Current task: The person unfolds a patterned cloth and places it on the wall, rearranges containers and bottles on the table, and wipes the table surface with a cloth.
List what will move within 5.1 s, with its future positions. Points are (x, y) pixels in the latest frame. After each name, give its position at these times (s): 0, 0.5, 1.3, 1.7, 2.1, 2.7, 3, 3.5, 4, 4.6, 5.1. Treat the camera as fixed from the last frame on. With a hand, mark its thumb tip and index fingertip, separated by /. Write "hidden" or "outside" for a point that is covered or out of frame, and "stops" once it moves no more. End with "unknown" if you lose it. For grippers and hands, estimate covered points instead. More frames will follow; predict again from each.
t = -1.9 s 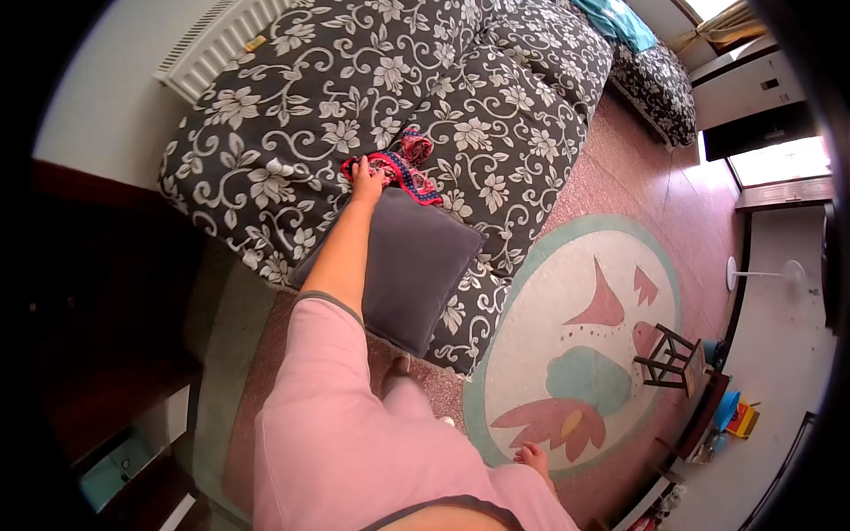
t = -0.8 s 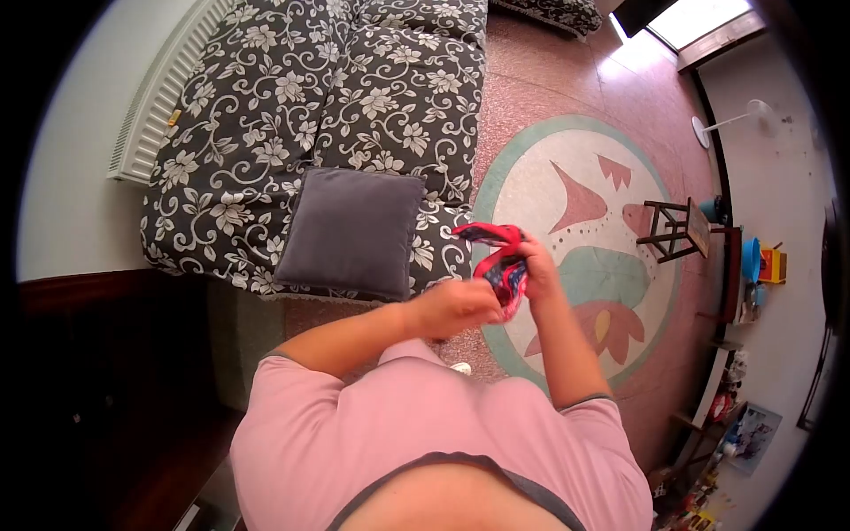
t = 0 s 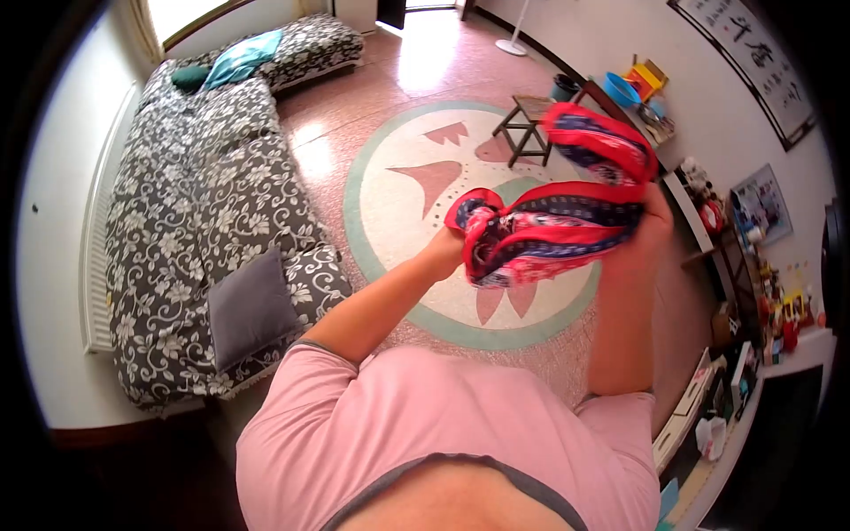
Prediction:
red patterned scarf: (558, 223) (535, 254) (484, 224) (475, 243) (450, 284) (372, 177) (424, 211) (504, 169) (581, 152) (731, 210) (729, 234)
left hand: (498, 240)/(502, 217) (527, 265)/(542, 233) (492, 218)/(497, 173) (472, 223)/(482, 206) (484, 217)/(495, 209) (227, 4)/outside (331, 11)/outside outside/(545, 19) outside (744, 60)/(746, 58) (779, 112)/(777, 108)
right hand: (635, 180)/(628, 162) (552, 233)/(560, 226) (513, 173)/(518, 194) (524, 190)/(522, 205) (465, 242)/(483, 220) (513, 306)/(516, 296) (561, 300)/(570, 286) (533, 191)/(521, 168) (665, 243)/(657, 244) (780, 303)/(782, 298) unknown

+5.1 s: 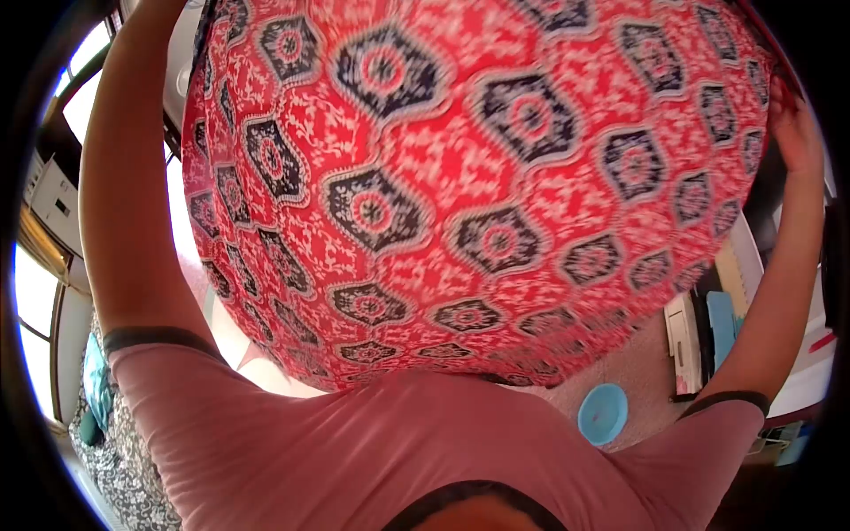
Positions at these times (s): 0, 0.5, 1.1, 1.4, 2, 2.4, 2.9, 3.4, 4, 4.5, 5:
red patterned scarf: (458, 186) (525, 108) (558, 121) (569, 123) (568, 116) (575, 112) (570, 125) (566, 106) (608, 89) (597, 117) (585, 109)

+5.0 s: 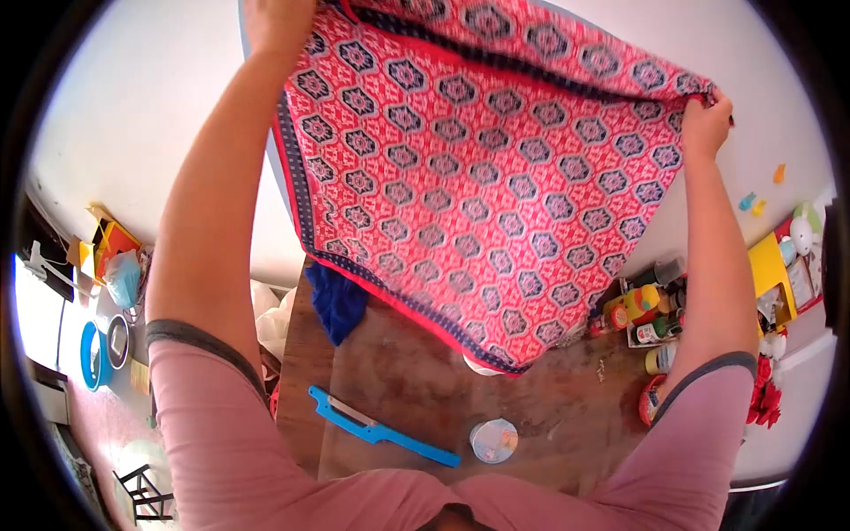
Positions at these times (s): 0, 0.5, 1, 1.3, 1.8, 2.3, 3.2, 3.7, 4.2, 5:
red patterned scarf: (475, 179) (465, 161) (468, 170) (467, 169) (470, 172) (461, 193) (475, 178) (462, 187) (478, 163) (479, 157)
left hand: outside outside outside outside outside outside (304, 3)/(294, 4) outside/(305, 8) outside/(309, 11) outside/(291, 6)
right hand: (695, 93)/(713, 90) (704, 102)/(705, 103) (689, 95)/(688, 101) (689, 92)/(689, 95) (686, 103)/(679, 106) (686, 104)/(679, 105) (690, 141)/(691, 127) (696, 108)/(694, 108) (705, 120)/(700, 123) (691, 101)/(694, 105)

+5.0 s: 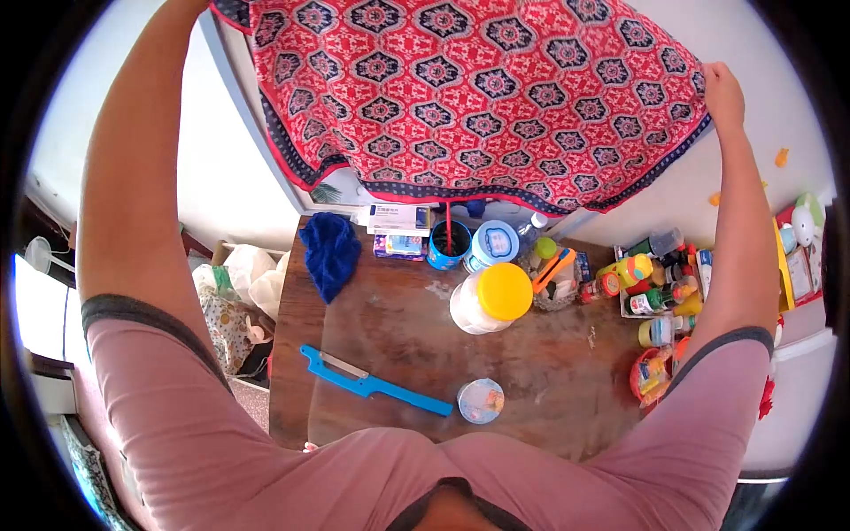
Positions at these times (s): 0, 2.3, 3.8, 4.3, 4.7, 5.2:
red patterned scarf: (471, 100) hidden (497, 208) stops

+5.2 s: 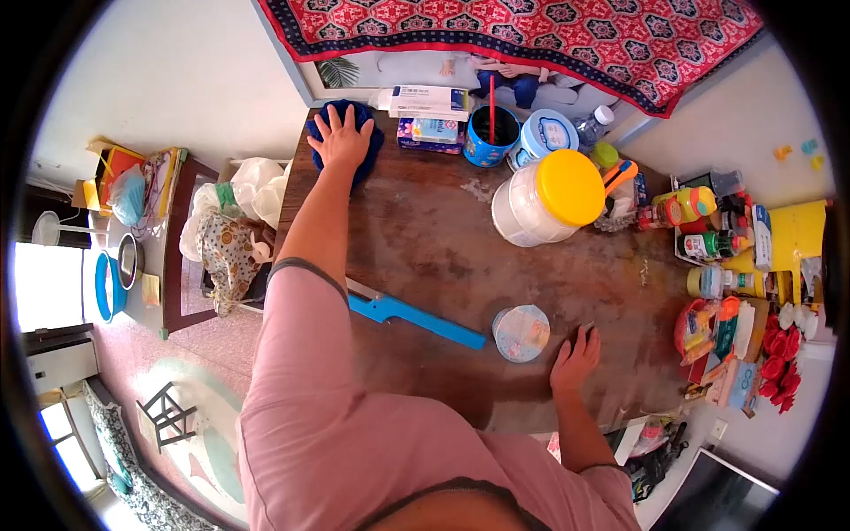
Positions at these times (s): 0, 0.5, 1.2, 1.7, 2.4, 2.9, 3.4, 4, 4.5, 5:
dark blue wiping cloth: (345, 139) (350, 161) (440, 262) (449, 342) (499, 385) (539, 403) (530, 419) (591, 343) stops
blue long-handled slicer: (392, 308) (392, 308) (384, 320) (371, 334) stops
left hand: (368, 122)/(348, 106) (374, 155)/(362, 133) (471, 290)/(471, 259) (481, 371)/(479, 343) (522, 419)/(534, 395) (558, 432)/(569, 410) (586, 390)/(590, 366) (503, 410)/(514, 395) (395, 200)/(394, 201) (389, 99)/(389, 116)
right hand: (569, 343)/(583, 328) (569, 343)/(583, 328) (568, 342)/(583, 329) (569, 342)/(582, 331) (594, 397)/(596, 393) (581, 433)/(590, 422) (534, 432)/(560, 409) (590, 335)/(609, 324) stops

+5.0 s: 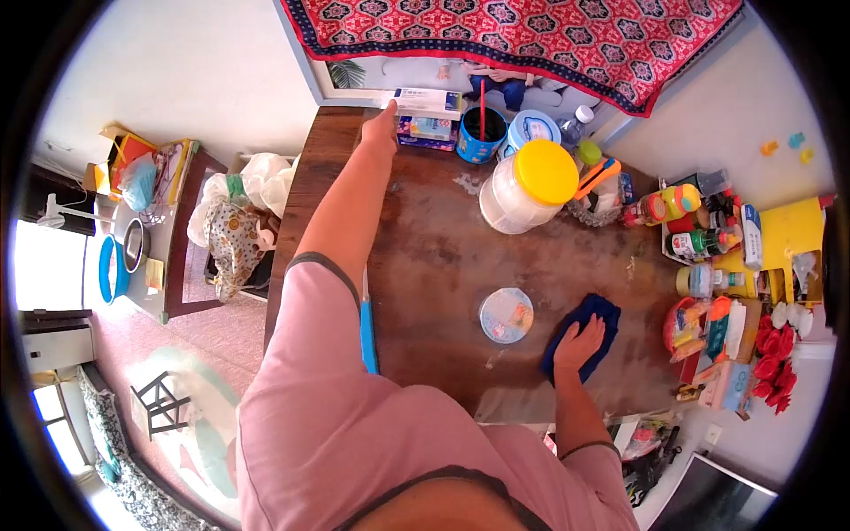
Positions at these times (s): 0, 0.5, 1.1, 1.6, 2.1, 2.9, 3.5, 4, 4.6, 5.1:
dark blue wiping cloth: (582, 337) hidden hidden (581, 336) (581, 335) (580, 336) (581, 337) (567, 354) (524, 391) (418, 328)
blue long-handled slicer: (367, 312) (367, 312) (367, 312) (367, 312) (367, 312) (367, 312) (367, 312) (361, 310) (337, 286) (313, 268)
stack of small white and purple boxes: (428, 118) (426, 115) (422, 116) (427, 117) (427, 117) (372, 116) (342, 118) stops
left hand: (391, 100)/(391, 115) (394, 102)/(392, 107) (391, 107)/(390, 114) (401, 93)/(397, 106) (406, 122)/(401, 131) (346, 124)/(346, 132) (315, 140)/(315, 141) (391, 337)/(385, 320) (349, 355)/(350, 336) (329, 336)/(327, 317)

